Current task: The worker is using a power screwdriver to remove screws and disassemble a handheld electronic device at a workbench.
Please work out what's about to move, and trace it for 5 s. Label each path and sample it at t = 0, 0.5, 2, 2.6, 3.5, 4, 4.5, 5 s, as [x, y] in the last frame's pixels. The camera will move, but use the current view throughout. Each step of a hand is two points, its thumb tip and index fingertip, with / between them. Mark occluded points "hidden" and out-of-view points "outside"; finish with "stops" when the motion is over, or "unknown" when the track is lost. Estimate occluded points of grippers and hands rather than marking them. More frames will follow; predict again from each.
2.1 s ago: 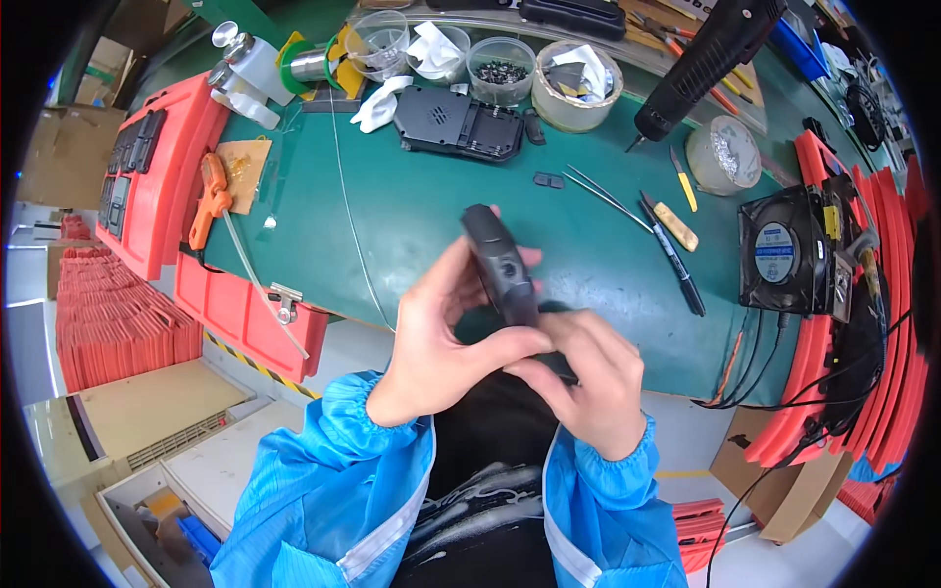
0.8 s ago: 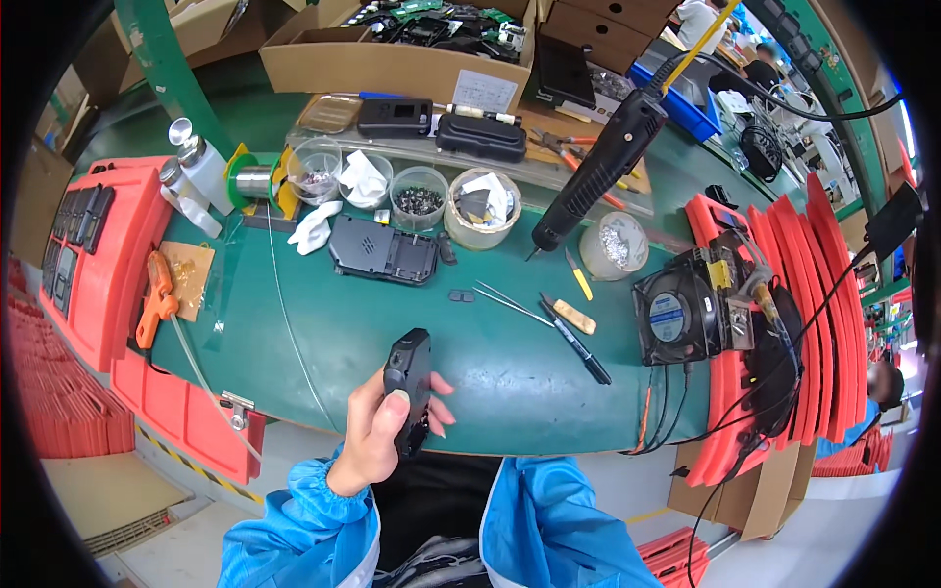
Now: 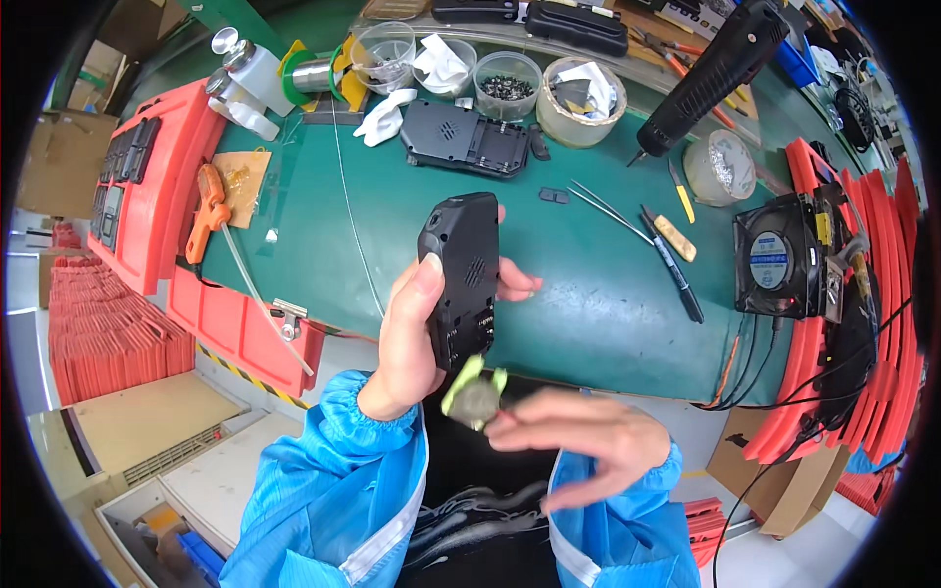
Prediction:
black handheld electronic device: [462, 279] [480, 280] [499, 301] [573, 320] [580, 327] stops
green taped battery pack with wire: [475, 395] [514, 321] [519, 351] hidden hidden hidden hidden hidden
left hand: [425, 251]/[488, 213] [444, 267]/[487, 217] [519, 364]/[514, 237] [564, 375]/[525, 242] [575, 428]/[555, 251] stops
right hand: [534, 476]/[504, 442] [512, 348]/[532, 325] [523, 376]/[524, 339] [534, 371]/[542, 333] [570, 366]/[544, 342] stops

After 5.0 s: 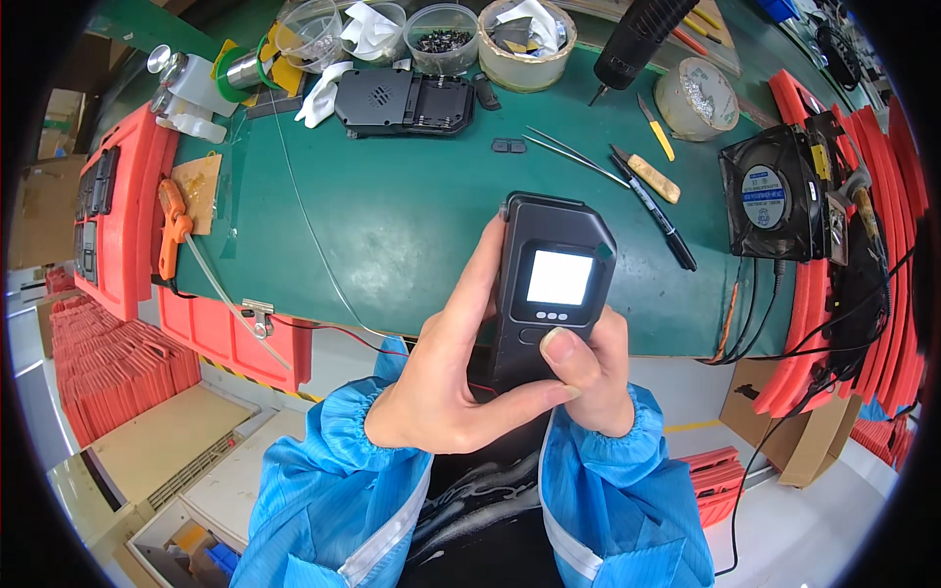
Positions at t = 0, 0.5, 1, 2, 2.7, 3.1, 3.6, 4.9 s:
black handheld electronic device: [551, 290] [504, 317] [530, 368] [451, 267] [541, 269] stops
black power screwdriver: [641, 29] [641, 29] [641, 29] [641, 29] [641, 29] [641, 29] [837, 186] [702, 246]
right hand: [543, 336]/[516, 309] [497, 390]/[502, 343] [501, 415]/[514, 363] [558, 445]/[546, 417] [568, 325]/[571, 300] [685, 187]/[707, 130] [837, 123]/[806, 87] [707, 214]/[751, 157]

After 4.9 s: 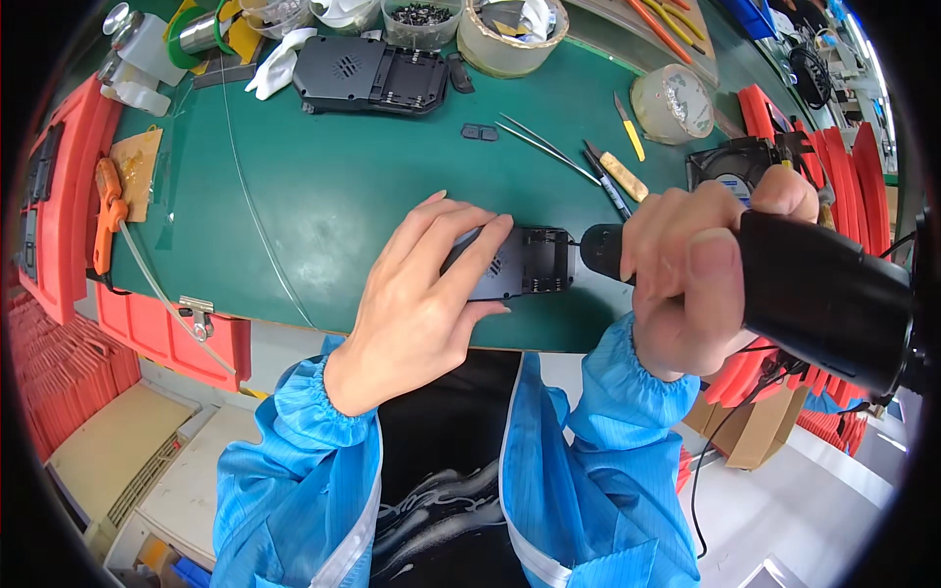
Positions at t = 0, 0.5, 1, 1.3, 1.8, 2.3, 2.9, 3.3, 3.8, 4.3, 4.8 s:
black power screwdriver: [757, 279] [737, 271] [743, 276] [748, 278] [728, 374] [736, 355] [740, 330] [732, 340] [737, 348] [715, 393] [686, 252]
right hand: [722, 233]/[756, 178] [728, 215]/[756, 180] [714, 182]/[746, 190] [722, 192]/[752, 194] [816, 417]/[850, 296] [746, 367]/[790, 293] [729, 320]/[768, 261] [708, 301]/[750, 264] [734, 302]/[767, 239] [807, 407]/[855, 247] [703, 186]/[712, 101]

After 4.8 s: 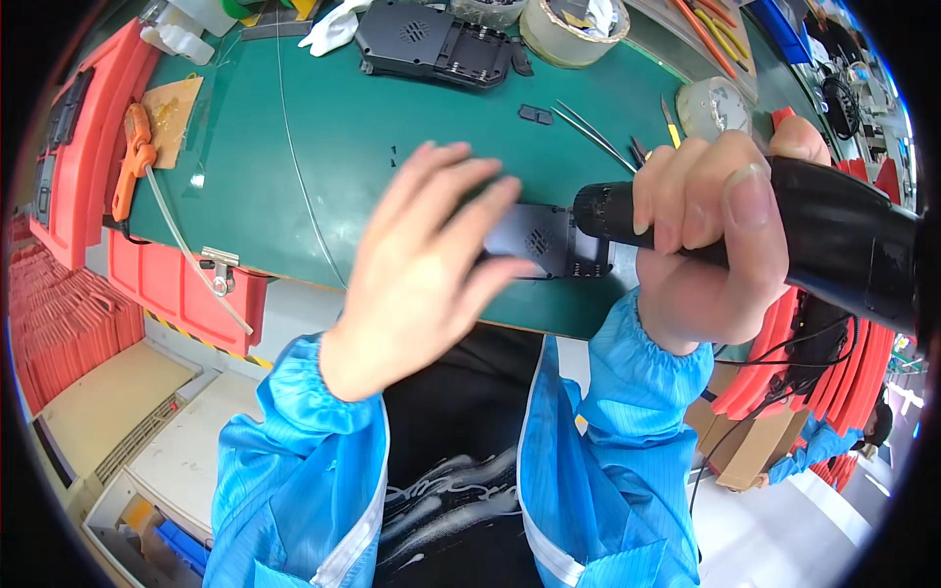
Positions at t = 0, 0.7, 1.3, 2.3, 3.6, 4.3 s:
black power screwdriver: [757, 228] [746, 227] [761, 266] [732, 345] [754, 349] [715, 185]
left hand: [497, 255]/[502, 183] [531, 284]/[537, 210] [525, 272]/[526, 205] [525, 291]/[555, 207] [477, 252]/[473, 231] [505, 308]/[520, 243]
right hand: [759, 183]/[768, 112] [697, 126]/[722, 115] [765, 186]/[778, 109] [700, 333]/[762, 271] [816, 365]/[867, 184] [664, 107]/[688, 31]

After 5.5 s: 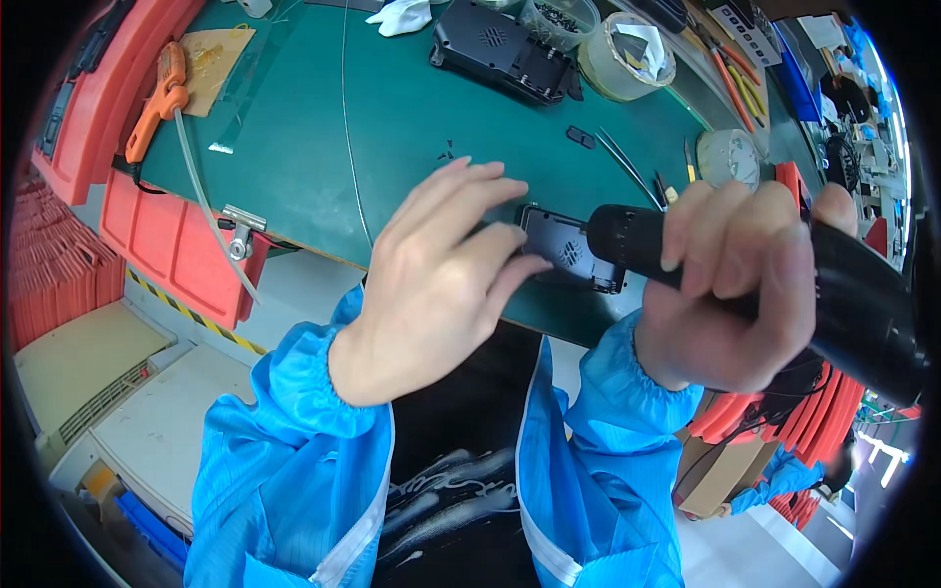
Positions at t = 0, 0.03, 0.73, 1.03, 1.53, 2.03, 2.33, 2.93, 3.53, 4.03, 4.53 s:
black handheld electronic device: [570, 251] [570, 251] [570, 251] [570, 251] [570, 251] [570, 251] [570, 251] [570, 251] [557, 255] [556, 211] [570, 219]
black power screwdriver: [765, 282] [765, 286] [738, 349] [731, 351] [720, 341] [733, 353] [781, 348] [777, 119] [747, 113] stops
left hand: [521, 274]/[526, 228] [516, 262]/[517, 220] [482, 233]/[509, 170] [526, 294]/[576, 219] [521, 297]/[578, 226] [526, 294]/[567, 235] [530, 279]/[539, 258] [542, 280]/[581, 222] [580, 287]/[554, 149] [592, 296]/[551, 175] [593, 316]/[564, 179]
right hand: [800, 252]/[814, 164] [810, 268]/[824, 174] [711, 356]/[775, 263] [698, 339]/[761, 265] [660, 316]/[743, 261] [688, 334]/[765, 259] [808, 376]/[856, 255] [773, 78]/[789, 96] [592, 294]/[631, 269] [563, 320]/[594, 298] [580, 315]/[591, 298]

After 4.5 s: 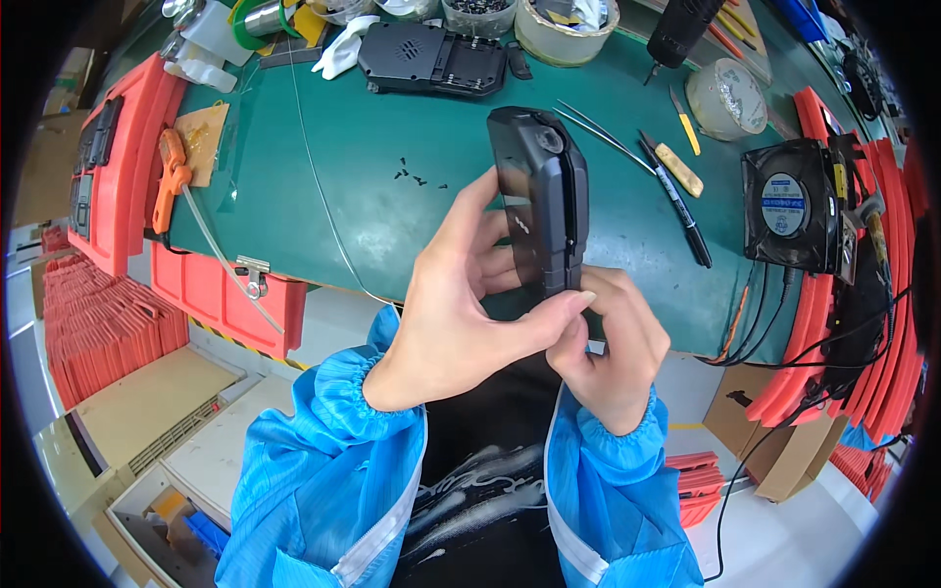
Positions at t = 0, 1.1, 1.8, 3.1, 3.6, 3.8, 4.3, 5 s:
black handheld electronic device: [541, 206] [566, 230] [549, 234] [553, 226] stops
black power screwdriver: [682, 25] [682, 25] [682, 25] [806, 164] [611, 219] [594, 214] [579, 205] [511, 203]
left hand: [572, 307]/[516, 166] [500, 285]/[492, 210] [499, 291]/[506, 238] [527, 284]/[548, 237] [525, 288]/[545, 242] [527, 291]/[543, 244] [529, 290]/[541, 245] [521, 278]/[541, 246]
right hand: [569, 306]/[572, 286] [627, 266]/[644, 248] [622, 224]/[627, 198] unknown

